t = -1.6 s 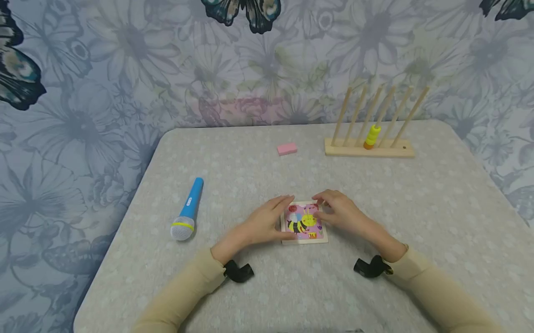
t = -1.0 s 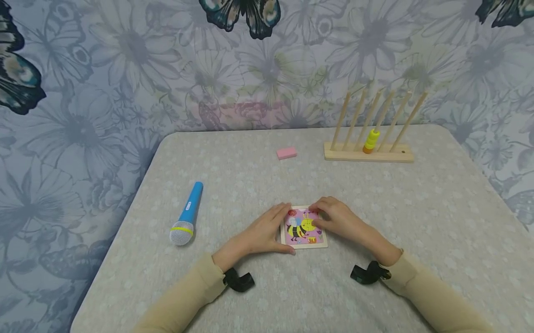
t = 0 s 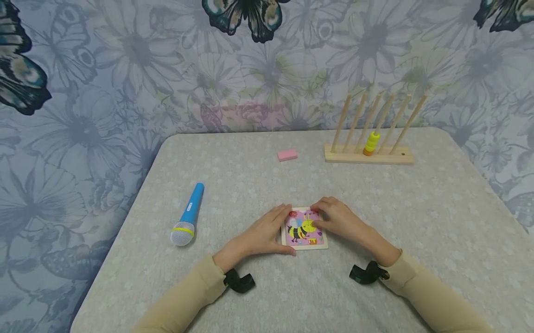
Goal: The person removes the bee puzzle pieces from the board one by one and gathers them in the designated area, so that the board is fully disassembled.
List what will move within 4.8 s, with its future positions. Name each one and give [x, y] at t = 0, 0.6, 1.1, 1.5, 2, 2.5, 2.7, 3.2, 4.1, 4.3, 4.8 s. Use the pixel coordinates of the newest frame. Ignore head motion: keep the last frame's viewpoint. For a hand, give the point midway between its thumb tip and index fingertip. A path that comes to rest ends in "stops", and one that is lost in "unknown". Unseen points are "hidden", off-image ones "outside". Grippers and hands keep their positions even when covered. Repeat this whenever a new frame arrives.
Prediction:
pink corner puzzle piece with heart: [315, 216] [315, 216] [315, 216] [315, 216] [314, 215] [314, 216] [315, 216] [343, 200] [377, 199] stops
right hand: [304, 216] [303, 219] [304, 218] [303, 217] [304, 217] [303, 217] [303, 218] [333, 203] [366, 199] [338, 205] [308, 227]

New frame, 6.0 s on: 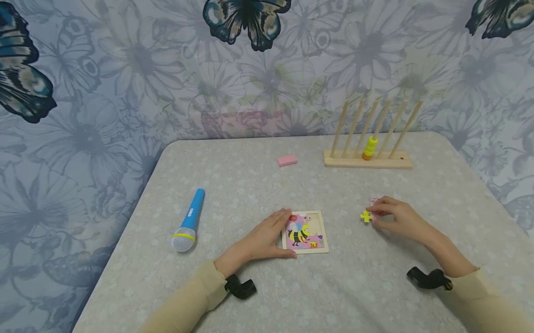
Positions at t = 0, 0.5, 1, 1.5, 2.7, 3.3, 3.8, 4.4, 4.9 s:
honey pot corner puzzle piece: [316, 242] [316, 242] [316, 242] [316, 243] [379, 239] stops
left hand: [286, 232] [287, 232] [298, 231] [297, 232] [298, 231] [292, 226] stops
right hand: [360, 216] [370, 215] [314, 234] [311, 242] [372, 237] [310, 218] [297, 220] [297, 220] [303, 216]

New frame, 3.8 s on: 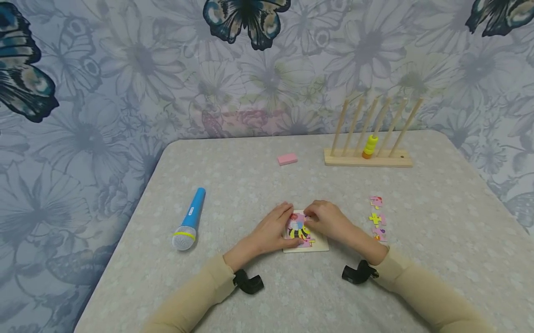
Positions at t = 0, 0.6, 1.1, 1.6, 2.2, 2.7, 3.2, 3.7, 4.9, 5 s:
pink bee antenna puzzle piece: [302, 218] [304, 218] [305, 219] [304, 219] [304, 218] [346, 193] [350, 194] stops
right hand: [298, 219] [297, 219] [304, 215] [297, 220] [298, 219] [341, 195] [339, 188] [295, 226] stops

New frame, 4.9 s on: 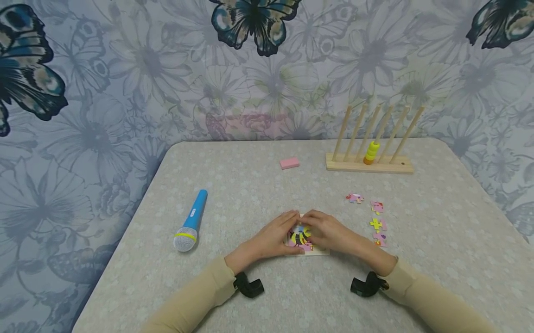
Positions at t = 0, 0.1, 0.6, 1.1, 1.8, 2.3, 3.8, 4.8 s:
striped bee body and wing puzzle piece: [304, 232] [304, 232] [357, 218] stops
pink bee belly puzzle piece: [307, 247] [307, 247] [307, 247] [307, 247] [307, 245] [341, 237] [364, 242] [364, 242]
pink corner puzzle piece with red flower: [296, 221] [296, 221] [296, 221] [296, 221] [296, 221] [296, 221] [294, 223] [334, 197]
right hand: [295, 228] [296, 228] [348, 216] [319, 230] [298, 245] [332, 237] [286, 227] [328, 196]

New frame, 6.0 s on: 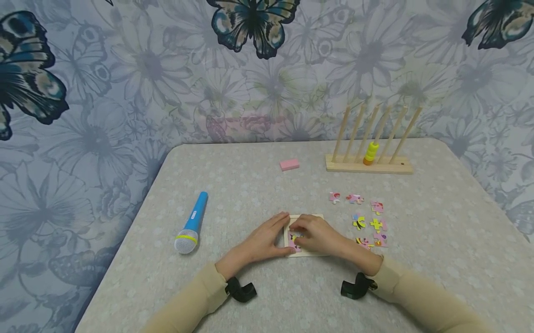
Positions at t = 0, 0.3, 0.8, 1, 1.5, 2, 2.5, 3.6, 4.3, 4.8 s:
black and white bee tail puzzle piece: [295, 236] [294, 236] [295, 236] [295, 235] [294, 236] [294, 235] [297, 230] [337, 217] stops

